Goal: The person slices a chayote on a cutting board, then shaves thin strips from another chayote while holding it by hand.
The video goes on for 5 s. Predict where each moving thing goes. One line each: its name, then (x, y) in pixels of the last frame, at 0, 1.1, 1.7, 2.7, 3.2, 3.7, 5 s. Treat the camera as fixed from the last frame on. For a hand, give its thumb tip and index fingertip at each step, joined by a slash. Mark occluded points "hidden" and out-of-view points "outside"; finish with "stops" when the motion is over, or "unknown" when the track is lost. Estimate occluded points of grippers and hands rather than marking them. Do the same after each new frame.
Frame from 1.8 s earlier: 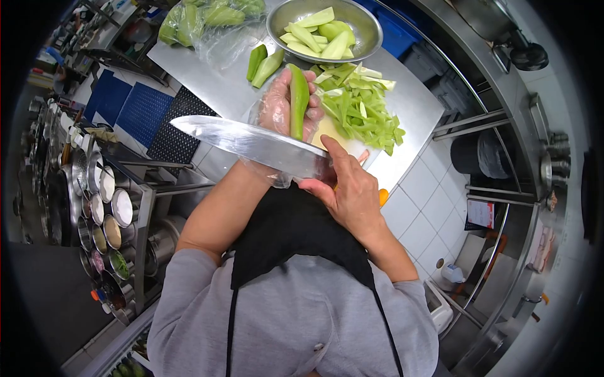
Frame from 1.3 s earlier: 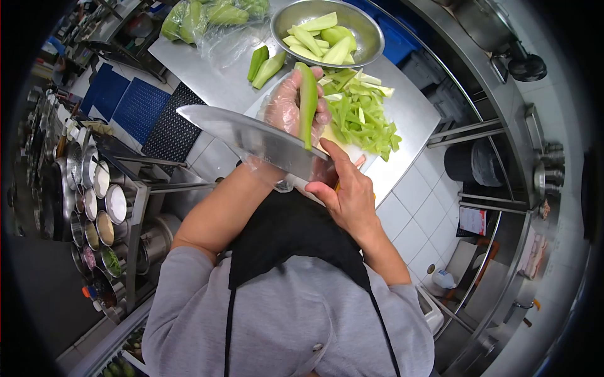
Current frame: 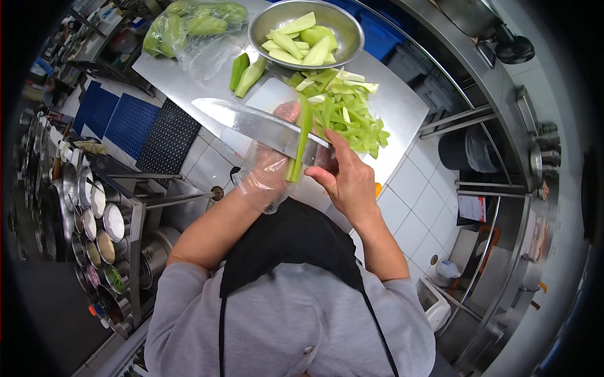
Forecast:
large knife with orange handle: (286, 138) (302, 127) (309, 122) (324, 194) (331, 138) (275, 172) (286, 166)
broad green chayote wedge: (299, 146) (294, 157) (298, 150) (212, 138) (249, 126) (261, 111) (268, 114)
left hand: (289, 106)/(312, 109) (301, 120)/(304, 126) (301, 118)/(304, 123) (195, 115)/(218, 110) (224, 102)/(249, 99) (230, 82)/(261, 84) (249, 85)/(272, 85)
right hand: (304, 173)/(330, 132) (315, 159)/(332, 139) (321, 148)/(330, 143) (345, 203)/(351, 201) (344, 166)/(351, 160) (297, 204)/(319, 162) (308, 195)/(326, 164)

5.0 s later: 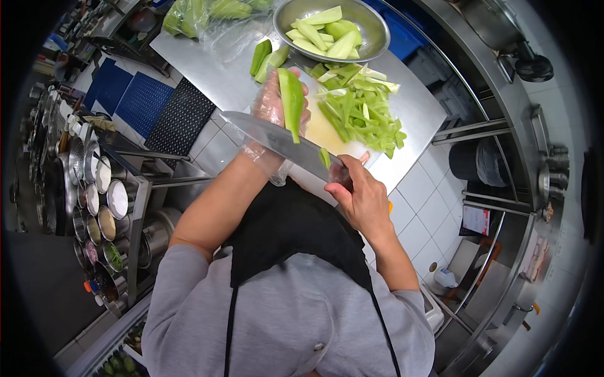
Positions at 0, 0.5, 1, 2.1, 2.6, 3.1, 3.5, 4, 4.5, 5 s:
large knife with orange handle: (304, 156) (309, 149) (309, 139) (321, 132) (315, 135) (316, 133) (320, 137) (318, 130) (320, 138) (323, 136)
broad green chayote wedge: (291, 102) (299, 105) (298, 111) (308, 141) (308, 123) (309, 143) (305, 128) (309, 145) (305, 140) (307, 141)
left hand: (274, 70)/(297, 73) (281, 72)/(307, 80) (281, 78)/(304, 86) (301, 96)/(315, 102) (293, 90)/(309, 97) (304, 104)/(321, 109) (293, 88)/(309, 96) (308, 102)/(317, 113) (300, 97)/(315, 110) (309, 104)/(314, 114)
right hand: (323, 187)/(343, 158) (327, 182)/(348, 156) (325, 175)/(351, 146) (334, 165)/(357, 144) (322, 166)/(351, 141) (326, 161)/(352, 143) (333, 168)/(356, 153) (326, 160)/(351, 147) (330, 167)/(354, 155) (333, 165)/(354, 159)

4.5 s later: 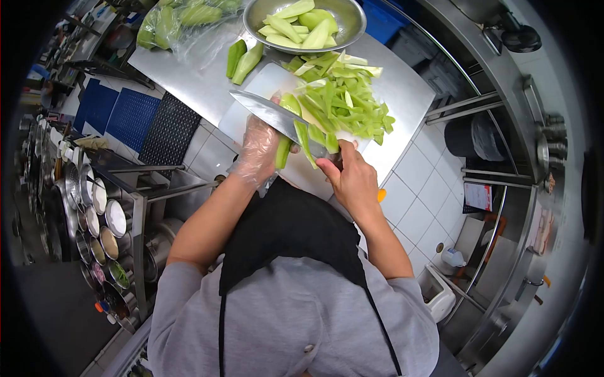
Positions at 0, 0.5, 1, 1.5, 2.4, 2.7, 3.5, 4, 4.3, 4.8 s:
large knife with orange handle: (302, 133) (305, 130) (307, 126) (333, 127) (307, 149) (306, 150) (305, 153) (304, 148) (306, 145) (303, 134)
broad green chayote wedge: (285, 138) (287, 138) (292, 139) (289, 129) (262, 86) (260, 87) (262, 92) (267, 98) (263, 97) (266, 104)
left hand: (274, 95)/(292, 106) (284, 101)/(292, 110) (285, 108)/(296, 120) (277, 92)/(304, 105) (228, 58)/(253, 60) (227, 57)/(252, 58) (240, 56)/(259, 65) (244, 60)/(266, 69) (236, 60)/(260, 68) (239, 65)/(260, 72)
right hand: (314, 162)/(340, 146) (317, 160)/(340, 151) (322, 153)/(337, 154) (345, 140)/(336, 156) (329, 181)/(348, 161) (328, 181)/(346, 163) (326, 181)/(344, 160) (325, 177)/(344, 157) (326, 175)/(346, 157) (323, 164)/(346, 145)

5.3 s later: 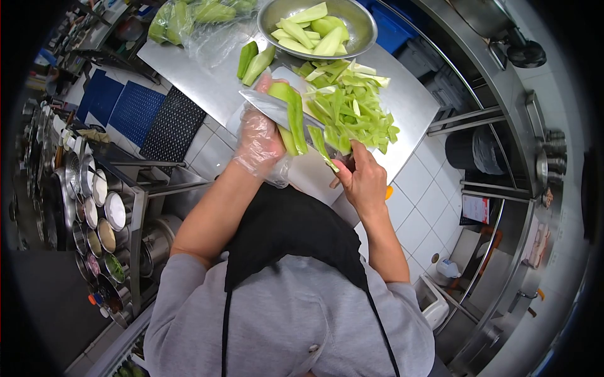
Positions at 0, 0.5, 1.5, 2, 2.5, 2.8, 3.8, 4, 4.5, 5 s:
large knife with orange handle: (311, 132) (314, 132) (331, 130) (320, 141) (319, 143) (322, 129) (343, 139) (353, 139) (368, 125) (394, 139)
broad green chayote wedge: (286, 115) (300, 126) (297, 128) (287, 116) (285, 118) (293, 138) (299, 29) (299, 8) stops
left hand: (260, 74)/(284, 82) (277, 86)/(297, 91) (283, 94)/(304, 106) (261, 86)/(288, 91) (263, 84)/(289, 92) (278, 95)/(299, 108) (267, 5)/(278, 15) (276, 34)/(284, 32) (366, 164)/(386, 129) (347, 129)/(370, 95)
right hand: (327, 163)/(352, 147) (327, 159)/(348, 149) (344, 147)/(357, 141) (338, 173)/(374, 139) (336, 174)/(369, 143) (336, 161)/(365, 137) (355, 161)/(381, 149) (362, 163)/(390, 149) (373, 141)/(395, 127) (399, 157)/(417, 144)

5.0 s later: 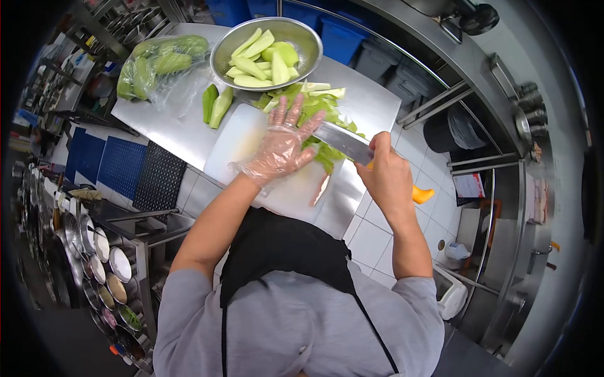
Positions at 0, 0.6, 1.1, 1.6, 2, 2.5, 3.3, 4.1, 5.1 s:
large knife with orange handle: (354, 148) (370, 158) (353, 165) (355, 165) (331, 148) (275, 179) (274, 192) (286, 188) (295, 174)
narrow pale chayote wedge: (221, 107) (221, 107) (231, 97) (215, 101) (212, 125) (235, 128) (243, 135) (240, 136) (244, 139)
left hand: (310, 149)/(323, 112) (243, 121)/(246, 108) (230, 102)/(220, 93) (219, 107)/(211, 100) (198, 110)/(208, 109) (218, 111)/(235, 111) (231, 112)/(241, 110) (227, 109)/(236, 107) (222, 111)/(234, 105)
right hand: (363, 164)/(377, 147) (382, 188)/(403, 181) (368, 190)/(386, 178) (370, 191)/(386, 178) (332, 179)/(343, 167) (290, 208)/(309, 183) (294, 221)/(316, 191) (301, 215)/(321, 189) (305, 198)/(325, 179)

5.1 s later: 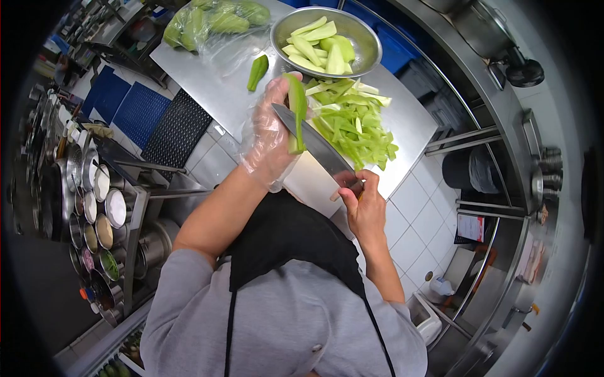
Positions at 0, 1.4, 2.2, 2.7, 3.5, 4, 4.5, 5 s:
large knife with orange handle: (332, 163) (342, 162) (342, 152) (344, 152) (361, 151) (391, 163) (403, 163) (367, 152)
narrow pale chayote wedge: (296, 113) (309, 140) (310, 151) (312, 152) (315, 155) (345, 143) (322, 151) (317, 141)
left hand: (285, 78)/(295, 78) (306, 102)/(317, 109) (313, 113)/(322, 120) (310, 113)/(321, 123) (325, 140)/(322, 145) (343, 160)/(352, 111) (346, 131)/(349, 133) (321, 108)/(333, 119)
right hand: (336, 189)/(358, 176) (347, 190)/(368, 178) (343, 177)/(366, 166) (348, 176)/(366, 171) (364, 166)/(380, 168) (389, 180)/(412, 179) (405, 188)/(420, 191) (371, 174)/(379, 173)

